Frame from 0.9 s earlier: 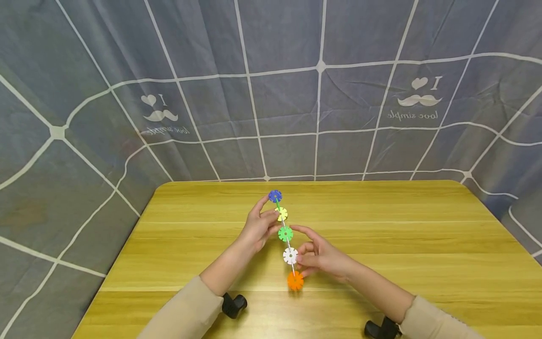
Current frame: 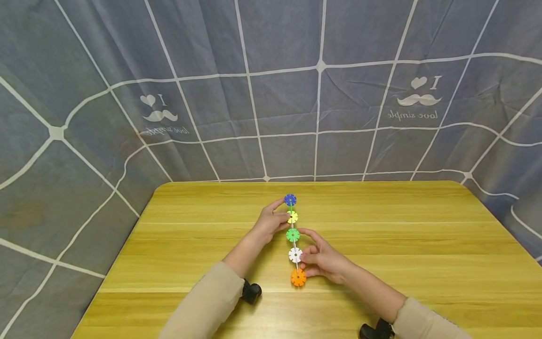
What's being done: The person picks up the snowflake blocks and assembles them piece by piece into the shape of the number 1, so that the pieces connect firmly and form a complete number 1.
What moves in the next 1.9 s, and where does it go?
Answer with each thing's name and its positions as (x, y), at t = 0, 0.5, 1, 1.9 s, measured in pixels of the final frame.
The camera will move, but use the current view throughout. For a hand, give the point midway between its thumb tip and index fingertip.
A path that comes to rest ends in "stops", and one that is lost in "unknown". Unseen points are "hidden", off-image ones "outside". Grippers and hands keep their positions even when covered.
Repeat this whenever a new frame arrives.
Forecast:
left hand: (285, 207) (286, 207) (284, 209) (213, 208)
right hand: (297, 243) (294, 242) (294, 238) (364, 201)

